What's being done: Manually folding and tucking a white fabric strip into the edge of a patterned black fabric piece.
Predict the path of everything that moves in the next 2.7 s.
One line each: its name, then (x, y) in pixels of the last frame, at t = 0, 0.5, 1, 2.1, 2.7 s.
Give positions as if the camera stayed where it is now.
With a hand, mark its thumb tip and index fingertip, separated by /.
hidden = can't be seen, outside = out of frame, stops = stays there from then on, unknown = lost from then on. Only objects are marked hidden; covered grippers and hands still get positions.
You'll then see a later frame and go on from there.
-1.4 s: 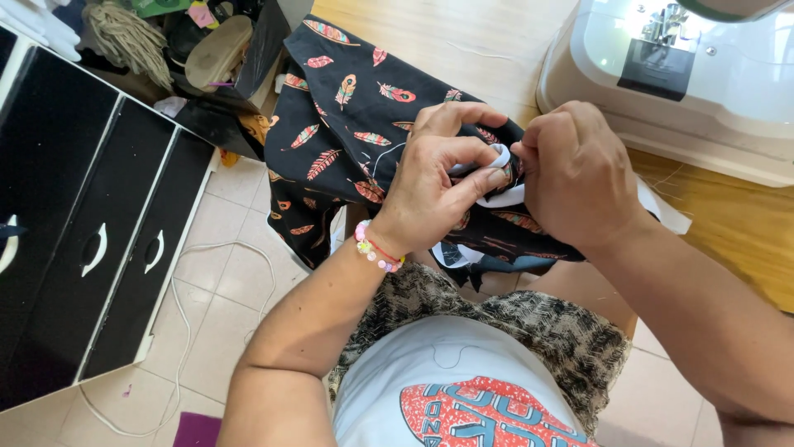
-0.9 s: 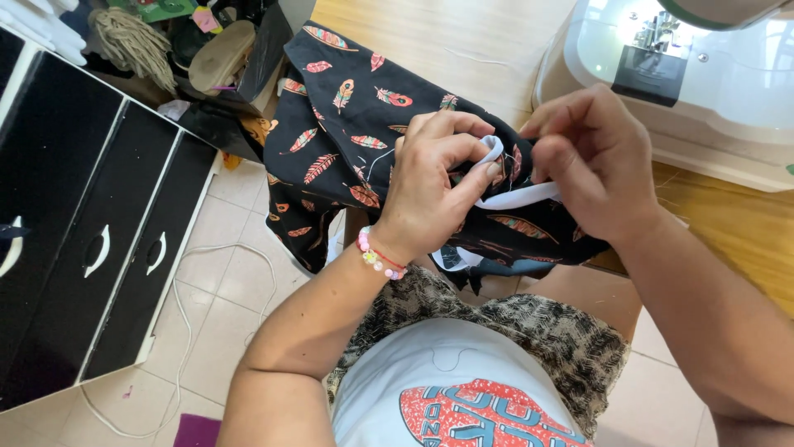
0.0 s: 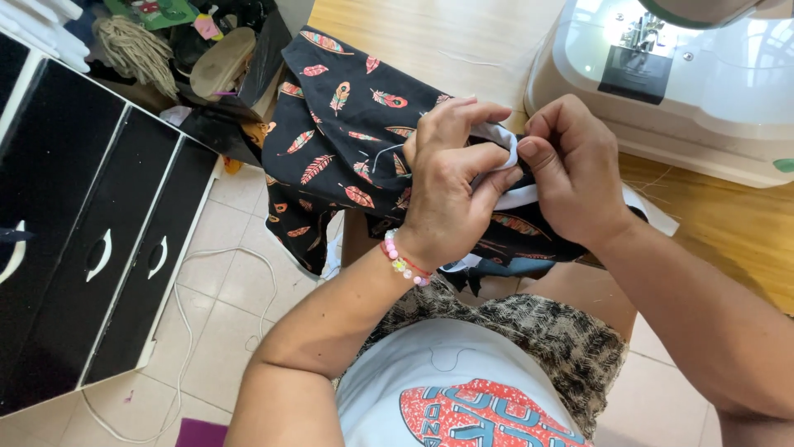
left hand: (518, 171)/(508, 176) (518, 173)/(504, 185) (509, 162)/(510, 171) (516, 158)/(519, 175) (517, 149)/(523, 170)
right hand: (524, 135)/(537, 144) (525, 136)/(542, 146) (526, 180)/(546, 140) (528, 138)/(549, 147) (540, 137)/(548, 153)

